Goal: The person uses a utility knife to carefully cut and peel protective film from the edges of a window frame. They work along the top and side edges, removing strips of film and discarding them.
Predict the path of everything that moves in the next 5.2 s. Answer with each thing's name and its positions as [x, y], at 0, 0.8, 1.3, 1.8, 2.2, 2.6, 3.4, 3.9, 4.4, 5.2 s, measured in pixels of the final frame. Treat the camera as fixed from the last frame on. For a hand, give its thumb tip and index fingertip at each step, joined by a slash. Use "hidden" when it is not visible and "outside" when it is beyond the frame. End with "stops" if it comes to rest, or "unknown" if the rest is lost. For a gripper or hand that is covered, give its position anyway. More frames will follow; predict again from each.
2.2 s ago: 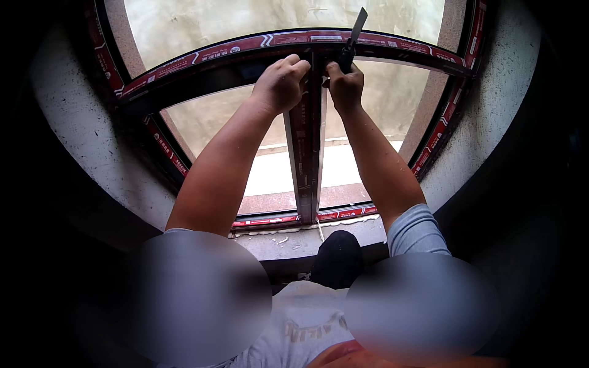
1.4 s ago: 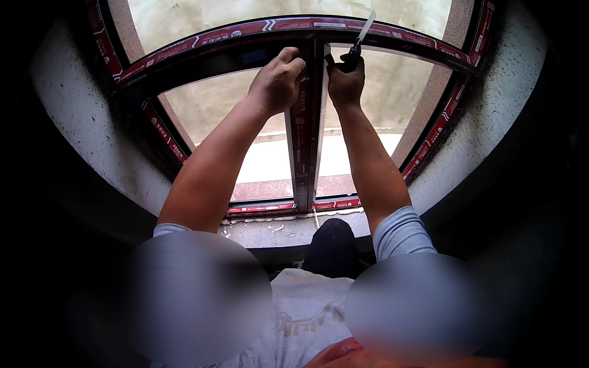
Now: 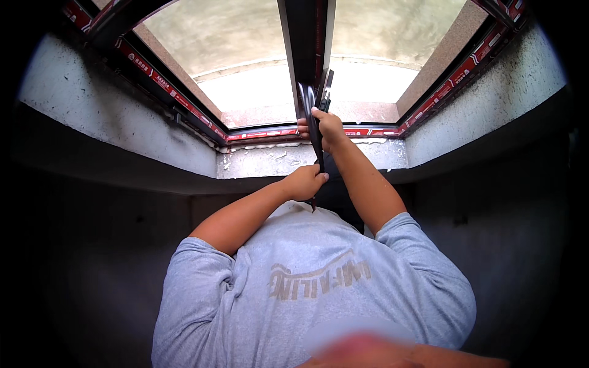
black utility knife: [326, 96] [408, 204] [406, 184] [398, 132] [323, 126] [358, 116] [343, 143] [346, 155] [330, 158] [335, 156]
red and black film strip: [317, 147] [381, 196] [436, 243] [367, 155] [297, 154] [167, 177] hidden hidden hidden hidden
red and black film strip: [164, 85] [164, 85] [164, 85] [164, 85] [164, 85] [164, 85] [164, 85] [164, 85] [136, 82] [139, 93]
left hand: [326, 176]/[319, 180] [267, 175]/[263, 178] [272, 184]/[268, 186] [358, 194]/[364, 139] [295, 163]/[288, 131] [169, 184]/[165, 173] [195, 160]/[191, 161] [125, 35]/[117, 43] [119, 36]/[115, 38] [126, 42]/[125, 40]
right hand: [313, 108]/[307, 114] [398, 215]/[401, 216] [460, 246]/[460, 250] [375, 169]/[370, 162] [311, 159]/[308, 162] [338, 127]/[333, 130] [335, 152]/[338, 158] [337, 165]/[340, 174] [327, 169]/[334, 176] [330, 167]/[335, 174]

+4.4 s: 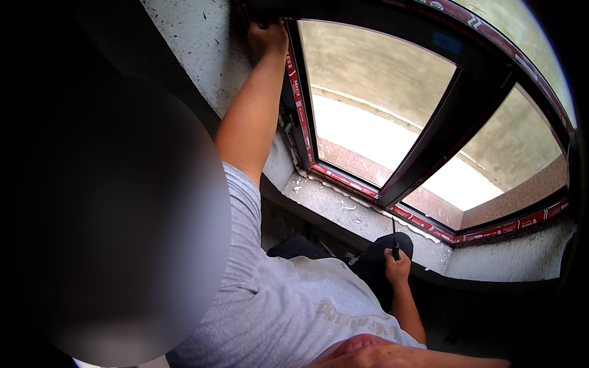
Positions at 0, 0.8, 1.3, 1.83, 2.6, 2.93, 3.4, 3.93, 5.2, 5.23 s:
black utility knife: [395, 242] [401, 242] [401, 242] [393, 234] [402, 233] [407, 237] [409, 236] hidden [411, 234] [411, 234]
red and black film strip: [295, 87] [297, 95] [282, 205] [193, 259] hidden hidden hidden hidden hidden hidden
left hand: [277, 15]/[269, 13] [281, 26]/[281, 23] [265, 249]/[263, 244] [178, 229]/[169, 225] [369, 32]/[377, 33] [368, 32]/[378, 33] [367, 32]/[377, 34] [367, 33]/[375, 30] [362, 30]/[371, 35] [362, 31]/[371, 36]

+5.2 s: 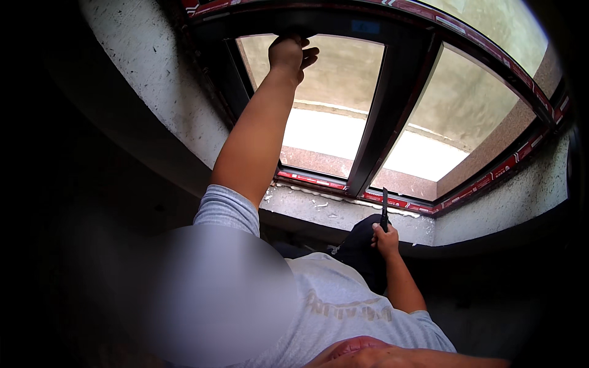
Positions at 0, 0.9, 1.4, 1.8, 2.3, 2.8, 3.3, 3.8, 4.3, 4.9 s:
black utility knife: [385, 213] [395, 215] [386, 207] [388, 211] [372, 214] [378, 212] [375, 210] [377, 210] [378, 208] [376, 204]
red and black film strip: [300, 33] [315, 65] [250, 191] [182, 254] hidden hidden hidden hidden hidden hidden
red and black film strip: hidden hidden [218, 100] [218, 100] [218, 100] [218, 100] [218, 100] [219, 96] [219, 98] [230, 133]
left hand: [293, 36]/[303, 39] [314, 76]/[332, 72] [232, 183]/[234, 182] [175, 215]/[175, 219] [185, 69]/[184, 71] [186, 42]/[185, 35] [185, 43]/[182, 34] [193, 41]/[187, 36] [191, 47]/[189, 44] [211, 151]/[217, 161]

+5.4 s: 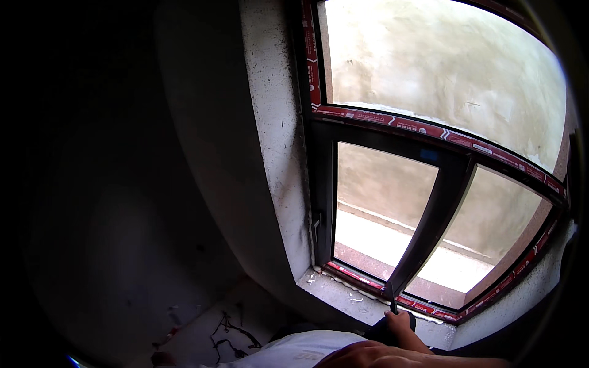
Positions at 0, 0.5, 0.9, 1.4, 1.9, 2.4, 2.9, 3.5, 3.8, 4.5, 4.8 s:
black utility knife: [394, 305] [394, 305] [403, 303] [398, 303] [402, 301] [408, 303] [408, 300] [411, 302] [408, 299] [414, 302] [414, 303]
left hand: [175, 340]/[169, 344] [289, 217]/[284, 216] [316, 106]/[315, 104] [317, 103]/[310, 99] [319, 103]/[313, 98] [313, 102]/[307, 89] [314, 103]/[311, 103] [316, 102]/[311, 99] [315, 110]/[308, 107] [313, 102]/[310, 99] [309, 98]/[307, 103]
right hand: [386, 312]/[389, 320] [387, 312]/[389, 318] [394, 311]/[395, 316] [390, 310]/[390, 315] [394, 310]/[394, 315] [400, 311]/[398, 317] [399, 309]/[397, 313] [401, 310]/[399, 313] stops

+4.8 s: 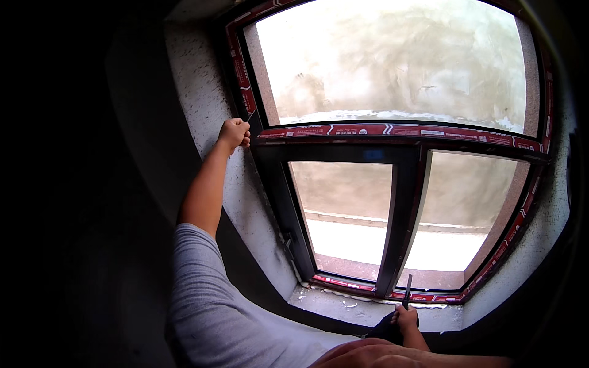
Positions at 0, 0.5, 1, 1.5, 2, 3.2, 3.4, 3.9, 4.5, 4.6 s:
black utility knife: [407, 296] [404, 296] [406, 293] [393, 289] [391, 297] [455, 91] [444, 129] [417, 105] [417, 98] [412, 98]
red and black film strip: [241, 74] [242, 72] [203, 113] [165, 301] hidden hidden hidden hidden hidden hidden
left hand: [251, 125]/[249, 129] [252, 113]/[247, 119] [183, 176]/[181, 188] [170, 300]/[174, 303] [189, 284]/[190, 287] [181, 57]/outside [185, 42]/outside [246, 47]/outside [179, 164]/[159, 116] [188, 158]/[175, 115]
right hand: [398, 305]/[397, 309] [395, 305]/[395, 309] [397, 304]/[396, 308] [392, 303]/[392, 306] [386, 304]/[389, 309] [449, 121]/[451, 135] [436, 139]/[441, 151] [411, 117]/[419, 126] [412, 110]/[420, 120] [405, 106]/[414, 115]

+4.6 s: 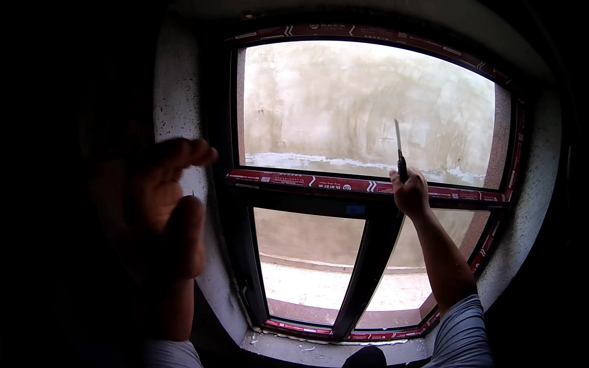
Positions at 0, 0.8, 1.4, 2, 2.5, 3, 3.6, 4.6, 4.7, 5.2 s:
left hand: [200, 214]/[180, 140] [153, 124]/[139, 120] [171, 136]/[149, 113] [168, 136]/[146, 118] [168, 136]/[145, 116] [168, 137]/[144, 120] [168, 135]/[146, 117] [163, 135]/[142, 116] [169, 138]/[149, 122] [167, 136]/[142, 120]
right hand: [394, 168]/[399, 176] [250, 75]/[251, 79] [244, 49]/[247, 44] [323, 31]/[322, 32] [322, 35]/[319, 39] [320, 26]/[320, 32] [325, 29]/[326, 31] [322, 30]/[327, 31] [326, 34]/[330, 33] [323, 29]/[321, 32]

